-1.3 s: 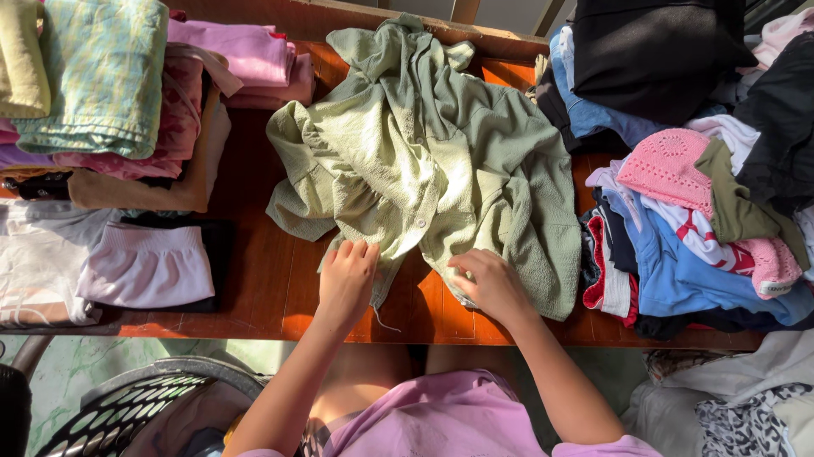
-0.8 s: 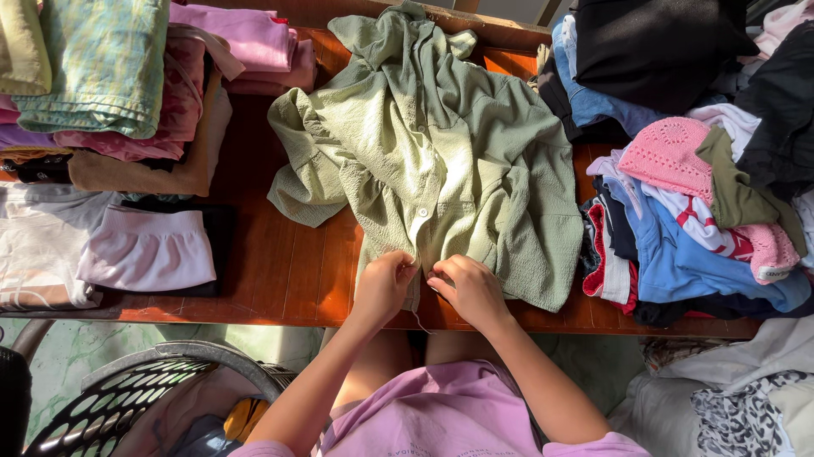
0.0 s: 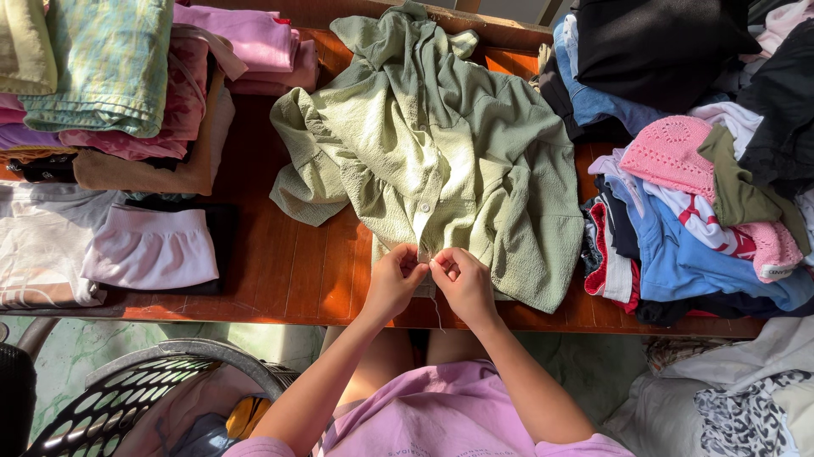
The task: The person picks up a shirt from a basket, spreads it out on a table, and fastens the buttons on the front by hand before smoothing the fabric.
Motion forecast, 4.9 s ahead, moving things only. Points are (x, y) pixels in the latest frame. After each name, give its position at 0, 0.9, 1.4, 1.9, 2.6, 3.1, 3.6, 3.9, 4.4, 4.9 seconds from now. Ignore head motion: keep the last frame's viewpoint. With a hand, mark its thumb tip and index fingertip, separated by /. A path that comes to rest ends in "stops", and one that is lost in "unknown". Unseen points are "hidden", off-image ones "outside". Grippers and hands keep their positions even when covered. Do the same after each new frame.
left hand: (427, 266)/(423, 258) (421, 263)/(420, 254) (421, 261)/(421, 252) (419, 254)/(422, 249) (425, 254)/(418, 248) (427, 256)/(423, 254) (426, 256)/(423, 256) (418, 250)/(416, 257) (388, 286)/(385, 266) (386, 284)/(392, 265)
right hand: (433, 264)/(438, 263) (435, 257)/(438, 258) (435, 255)/(442, 257) (433, 254)/(432, 254) (435, 251)/(431, 246) (429, 252)/(433, 248) (437, 250)/(438, 242) (434, 252)/(433, 244) (456, 289)/(460, 271) (470, 269)/(473, 261)

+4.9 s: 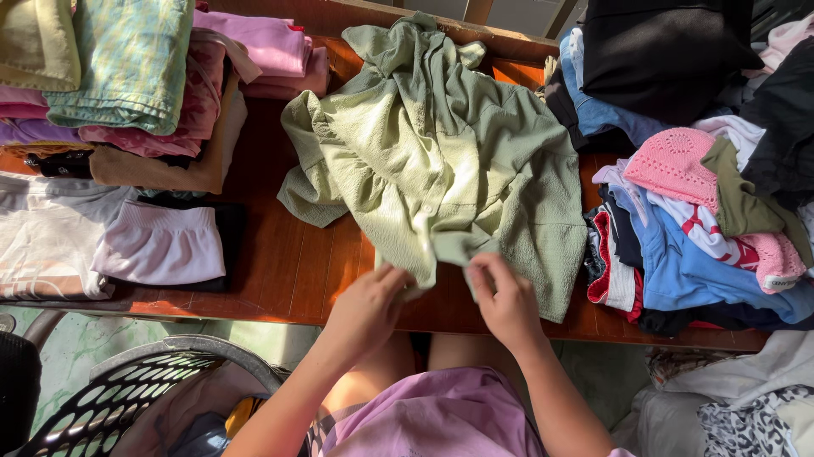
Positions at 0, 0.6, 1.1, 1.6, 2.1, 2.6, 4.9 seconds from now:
light green button-up shirt: (435, 168) (430, 177) (428, 246) (434, 218) (428, 249) (429, 253) (449, 68)
left hand: (392, 282)/(399, 264) (378, 157)/(370, 131) (367, 128)/(332, 117) (314, 70)/(315, 71) (425, 146)/(400, 126) (387, 129)/(399, 134) outside
right hand: (475, 269)/(478, 262) (458, 172)/(463, 138) (461, 120)/(470, 116) (529, 110)/(532, 93) (454, 200)/(473, 147) (512, 145)/(501, 140) unknown

